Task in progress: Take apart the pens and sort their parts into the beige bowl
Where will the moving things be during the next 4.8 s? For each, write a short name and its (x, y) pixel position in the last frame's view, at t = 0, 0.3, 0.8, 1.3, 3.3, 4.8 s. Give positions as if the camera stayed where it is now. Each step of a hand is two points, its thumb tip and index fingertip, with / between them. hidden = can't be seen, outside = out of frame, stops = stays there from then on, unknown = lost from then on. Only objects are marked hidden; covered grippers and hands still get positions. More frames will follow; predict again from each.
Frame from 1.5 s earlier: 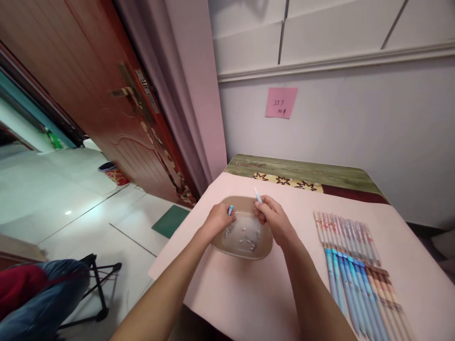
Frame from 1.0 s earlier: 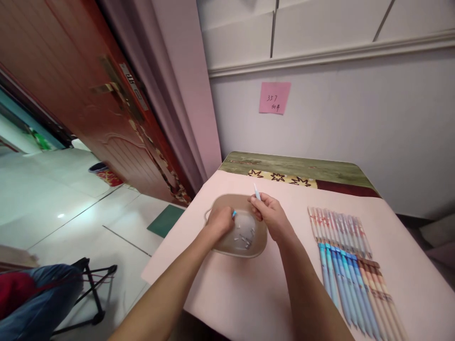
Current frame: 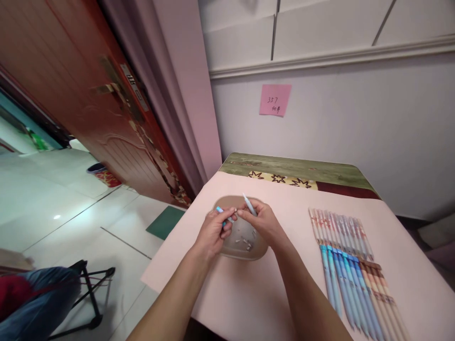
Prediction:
light blue pen barrel with refill: (250, 207) (246, 209) (244, 210) (239, 214) hidden (214, 241)
blue pen top section: (223, 211) (219, 217) (222, 213) (222, 218) (192, 242) (206, 256)
left hand: (235, 208)/(233, 212) (232, 213)/(229, 216) (223, 213)/(221, 211) (225, 215)/(224, 218) (188, 240)/(188, 245) (203, 253)/(202, 258)
right hand: (239, 211)/(241, 212) (233, 214)/(233, 214) (233, 213)/(230, 214) (231, 217)/(231, 219) (231, 228)/(231, 227) (204, 267)/(205, 264)

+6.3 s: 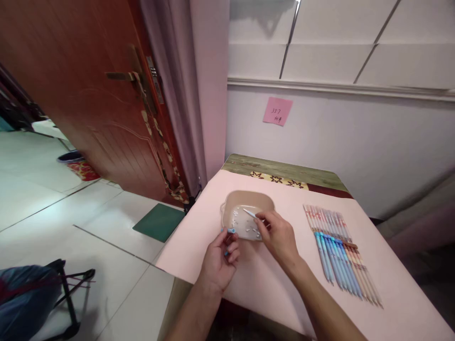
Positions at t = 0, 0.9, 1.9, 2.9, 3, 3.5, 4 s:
light blue pen barrel with refill: (253, 216) (249, 234) (251, 238) (248, 239) (250, 241) (252, 242) (259, 240)
blue pen top section: (232, 231) (222, 221) (228, 228) (231, 226) (233, 227) (236, 225) (249, 224)
left hand: (227, 230)/(230, 232) (227, 220)/(228, 223) (239, 229)/(239, 233) (243, 230)/(247, 232) (244, 230)/(249, 232) (247, 230)/(247, 235) (234, 232)/(233, 224)
right hand: (258, 220)/(255, 217) (256, 241)/(251, 236) (252, 242)/(251, 230) (254, 242)/(254, 252) (256, 241)/(253, 258) (253, 247)/(251, 250) (261, 246)/(257, 250)

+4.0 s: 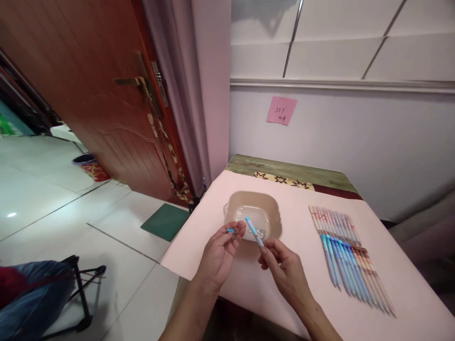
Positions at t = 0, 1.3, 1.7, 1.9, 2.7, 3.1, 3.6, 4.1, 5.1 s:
beige plastic bowl: (254, 216) (254, 216) (254, 216) (254, 216) (254, 216) (254, 216) (254, 210) (241, 198) (228, 196)
light blue pen barrel with refill: (260, 242) (258, 250) (255, 258) (261, 259) (322, 240) (328, 244) stops
blue pen top section: (251, 225) (244, 237) (245, 245) (253, 241) hidden hidden hidden hidden hidden
left hand: (236, 233)/(235, 224) (235, 227)/(237, 225) (244, 232)/(245, 232) (257, 237)/(252, 229) (239, 268)/(236, 265) (226, 240)/(219, 236) (241, 217)/(232, 208) (224, 207)/(217, 199) (243, 218)/(248, 211)
right hand: (263, 248)/(260, 251) (264, 257)/(260, 255) (259, 265)/(258, 265) (262, 270)/(264, 271) (329, 255)/(328, 258) (309, 242)/(311, 250) (278, 225)/(273, 223) (264, 209)/(261, 204) (312, 228)/(306, 229)

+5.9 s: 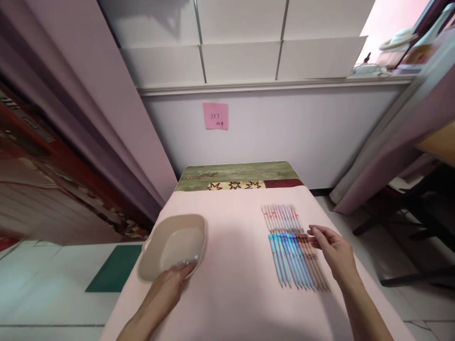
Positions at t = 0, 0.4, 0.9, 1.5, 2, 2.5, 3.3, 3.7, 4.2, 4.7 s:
left hand: (185, 280)/(200, 266) (206, 272)/(217, 254) (225, 209)/(220, 172) (222, 206)/(213, 170) (192, 273)/(192, 256) (250, 268)/(250, 260) (278, 257)/(278, 250) (285, 259)/(283, 255) (292, 263)/(291, 259) (293, 262)/(291, 256)
right hand: (313, 229)/(310, 228) (290, 235)/(286, 233) (255, 200)/(249, 168) (246, 196)/(245, 163) (318, 251)/(323, 255) (307, 250)/(315, 259) (298, 258)/(306, 263) (296, 259)/(301, 260) (292, 261)/(293, 259) (291, 261)/(290, 259)

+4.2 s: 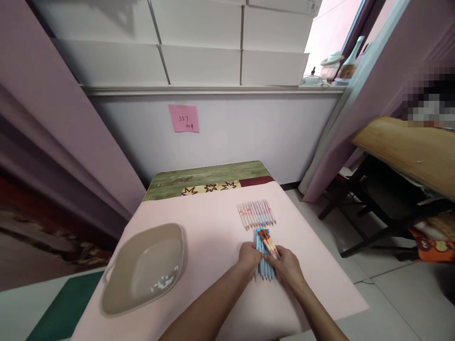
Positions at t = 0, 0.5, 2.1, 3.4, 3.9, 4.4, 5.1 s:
bunch of blue and orange pens: (265, 253) (266, 253) (140, 261) (152, 261) (157, 262) (149, 279) (156, 273)
left hand: (267, 256)/(266, 252) (268, 255)/(266, 250) (156, 248)/(164, 238) (155, 247)/(152, 255) (140, 247)/(151, 245) unknown
right hand: (267, 254)/(269, 253) (266, 255)/(265, 253) (171, 259)/(158, 247) (173, 250)/(163, 247) (172, 275)/(162, 259) (167, 286)/(159, 285) (160, 290)/(155, 281)

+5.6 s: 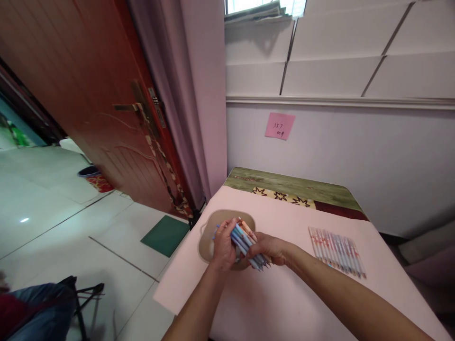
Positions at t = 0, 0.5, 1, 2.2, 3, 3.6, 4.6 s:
beige plastic bowl: (225, 238) (225, 238) (225, 238) (225, 238) (225, 238) (225, 238) (234, 249)
bunch of blue and orange pens: (248, 242) (248, 242) (241, 242) (199, 240) (284, 266) (292, 268) (287, 282)
left hand: (237, 219)/(236, 221) (222, 214)/(234, 217) (246, 230)/(249, 229) (201, 223)/(200, 223) (299, 265)/(291, 260) (267, 283)/(265, 262) (252, 281)/(252, 271)
right hand: (249, 258)/(242, 246) (250, 256)/(244, 248) (235, 255)/(232, 246) (269, 232)/(265, 230) (283, 291)/(280, 266) (304, 286)/(294, 259) (300, 271)/(297, 274)

